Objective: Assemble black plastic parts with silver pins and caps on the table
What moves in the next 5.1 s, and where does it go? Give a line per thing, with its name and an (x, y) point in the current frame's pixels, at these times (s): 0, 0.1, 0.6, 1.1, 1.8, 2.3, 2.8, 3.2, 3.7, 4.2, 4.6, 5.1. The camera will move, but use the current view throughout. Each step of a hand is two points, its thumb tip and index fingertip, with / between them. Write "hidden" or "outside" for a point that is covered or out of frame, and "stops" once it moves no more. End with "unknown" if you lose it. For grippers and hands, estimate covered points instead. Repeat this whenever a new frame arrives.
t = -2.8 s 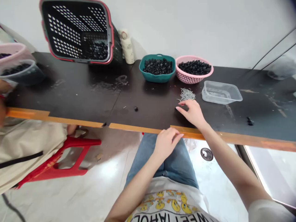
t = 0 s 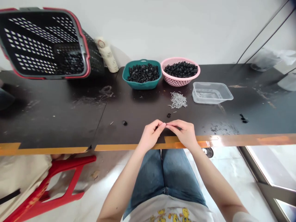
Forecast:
round black plastic part: (125, 123) (125, 123) (125, 123) (125, 123) (125, 123) (125, 124) (171, 131) (179, 146) (179, 145) (168, 151) (161, 162) (164, 172)
small black plastic wheel: hidden hidden (159, 130) (150, 135) (154, 144) (122, 148) (136, 144) (148, 146) (150, 145) (153, 130) (152, 133) (152, 141)
silver pin: hidden hidden (165, 130) (152, 137) (134, 144) (122, 148) (136, 143) (149, 146) (151, 145) (154, 129) (153, 132) (153, 140)
left hand: (165, 124)/(164, 130) (162, 127)/(165, 130) (163, 130)/(159, 129) (145, 132)/(154, 132) (154, 142)/(156, 140) (119, 150)/(120, 146) (132, 141)/(135, 140) (147, 146)/(147, 142) (149, 144)/(149, 142) (148, 128)/(152, 128) (146, 129)/(152, 131) (146, 139)/(153, 139)
right hand: (167, 127)/(165, 128) (168, 128)/(166, 129) (168, 130)/(169, 129) (154, 139)/(161, 137) (158, 144)/(156, 143) (125, 126)/(121, 126) (172, 128)/(168, 128) (181, 141)/(178, 140) (181, 140)/(180, 142) (170, 150)/(167, 148) (156, 168)/(162, 146) (159, 181)/(160, 165)

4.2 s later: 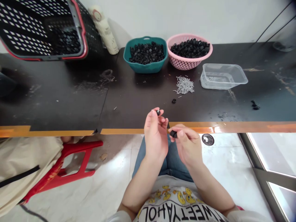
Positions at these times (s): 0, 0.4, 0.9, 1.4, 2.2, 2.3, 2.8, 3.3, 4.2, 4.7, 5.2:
round black plastic part: (173, 134) (165, 144) (169, 152) (173, 151) (175, 135) (175, 133) (130, 104) hidden hidden hidden (123, 105)
small black plastic wheel: (158, 113) (157, 116) (158, 122) (156, 121) (149, 121) (147, 121) (114, 132) (106, 132) (115, 133) (118, 133) (117, 134)
silver pin: (159, 112) (158, 115) (159, 121) (157, 121) (150, 119) (148, 120) (114, 131) hidden hidden hidden hidden
silver pin: (115, 108) (115, 108) (115, 108) (115, 108) (115, 108) (115, 108) (115, 108) (115, 108) (113, 108) (110, 107) (111, 100)
left hand: (153, 110)/(157, 110) (150, 111)/(157, 114) (151, 120)/(158, 120) (150, 119)/(157, 120) (143, 119)/(149, 118) (141, 119)/(147, 119) (106, 131)/(115, 129) (98, 132)/(108, 130) (108, 133)/(116, 130) (111, 132)/(118, 131) (111, 133)/(117, 132)
right hand: (176, 132)/(173, 130) (161, 148)/(168, 128) (164, 159)/(167, 144) (166, 156)/(167, 147) (170, 140)/(171, 133) (169, 138)/(171, 131) (130, 108)/(127, 104) (119, 107)/(117, 104) (114, 108)/(116, 107) (110, 107)/(114, 105) (114, 99)/(115, 101)

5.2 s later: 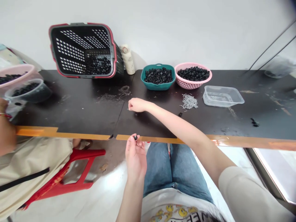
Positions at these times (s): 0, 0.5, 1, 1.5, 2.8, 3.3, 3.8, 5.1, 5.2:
black plastic cap: (180, 114) (180, 114) (180, 114) (180, 114) (180, 114) (177, 131) (183, 142) (180, 146) (180, 146)
small black plastic wheel: (136, 138) (160, 127) (165, 121) (165, 120) (170, 127) (171, 134) (181, 143) hidden hidden
left hand: (132, 136)/(135, 136) (157, 125)/(158, 125) (163, 118)/(163, 119) (164, 118)/(164, 119) (170, 127)/(167, 125) (171, 136)/(167, 133) (181, 148)/(178, 143) (187, 152)/(176, 151) (186, 151)/(177, 152)
right hand: (131, 109)/(131, 111) (189, 106)/(187, 105) (178, 118)/(178, 116) (254, 120)/(258, 119) (187, 124)/(185, 117) (177, 134)/(172, 127) (185, 146)/(185, 140) (183, 150)/(181, 143) (182, 150)/(180, 143)

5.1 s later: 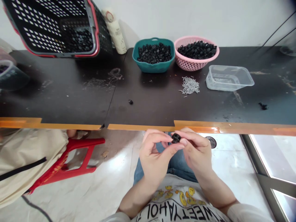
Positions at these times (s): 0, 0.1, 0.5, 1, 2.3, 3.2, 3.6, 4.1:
black plastic cap: (176, 138) (176, 137) (180, 139) (182, 142) (177, 151) (172, 136) hidden hidden
left hand: (185, 144)/(172, 142) (184, 142)/(173, 143) (182, 144)/(180, 143) (178, 145)/(176, 150) (178, 158)/(182, 138) (171, 137)/(180, 131) (146, 113)/(144, 119) (137, 106)/(130, 111)
right hand: (180, 141)/(178, 134) (179, 140)/(177, 133) (183, 140)/(182, 135) (188, 141)/(185, 139) (184, 148)/(181, 156) (175, 141)/(173, 138) (187, 105)/(185, 103) (185, 99)/(185, 98)

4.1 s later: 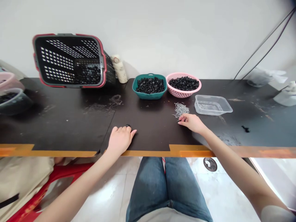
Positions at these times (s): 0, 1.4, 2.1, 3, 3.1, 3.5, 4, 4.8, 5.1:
teal basket of black parts: (150, 86) (150, 86) (146, 98) stops
small black plastic wheel: hidden hidden hidden hidden hidden (154, 128) (169, 172) (169, 183) (172, 186)
silver pin: hidden hidden hidden hidden (185, 135) (184, 142) (173, 174) (173, 186) (171, 176)
left hand: (135, 131)/(128, 135) (124, 126)/(121, 131) (129, 128)/(129, 128) (143, 104)/(143, 105) (144, 103)/(143, 104) (155, 131)/(154, 126) (169, 176)/(173, 171) (175, 190)/(169, 181) (176, 191)/(173, 184)
right hand: (179, 123)/(179, 122) (148, 98)/(146, 100) (143, 115)/(140, 117) (178, 135)/(178, 132) (185, 135)/(184, 134) (186, 144)/(189, 141) (176, 178)/(182, 176) (178, 190)/(191, 195) (179, 189)/(192, 196)

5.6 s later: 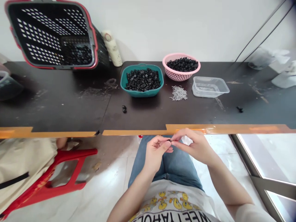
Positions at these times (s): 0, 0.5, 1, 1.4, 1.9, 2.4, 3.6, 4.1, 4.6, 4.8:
small black plastic wheel: (169, 141) (160, 125) (160, 127) (160, 126) (159, 125) (156, 125) (171, 135) hidden hidden hidden
silver pin: (163, 135) (160, 124) (161, 126) (161, 125) (160, 124) (157, 125) hidden hidden hidden hidden
left hand: (171, 141)/(169, 141) (158, 124)/(160, 126) (159, 124)/(161, 127) (159, 123)/(162, 127) (157, 123)/(159, 125) (155, 124)/(156, 124) (174, 139)/(172, 134) (175, 141)/(170, 136) (177, 141)/(171, 136) (176, 141)/(172, 133)
right hand: (173, 144)/(173, 142) (182, 76)/(181, 71) (181, 76)/(177, 76) (177, 69)/(179, 68) (173, 72)/(176, 67) unknown

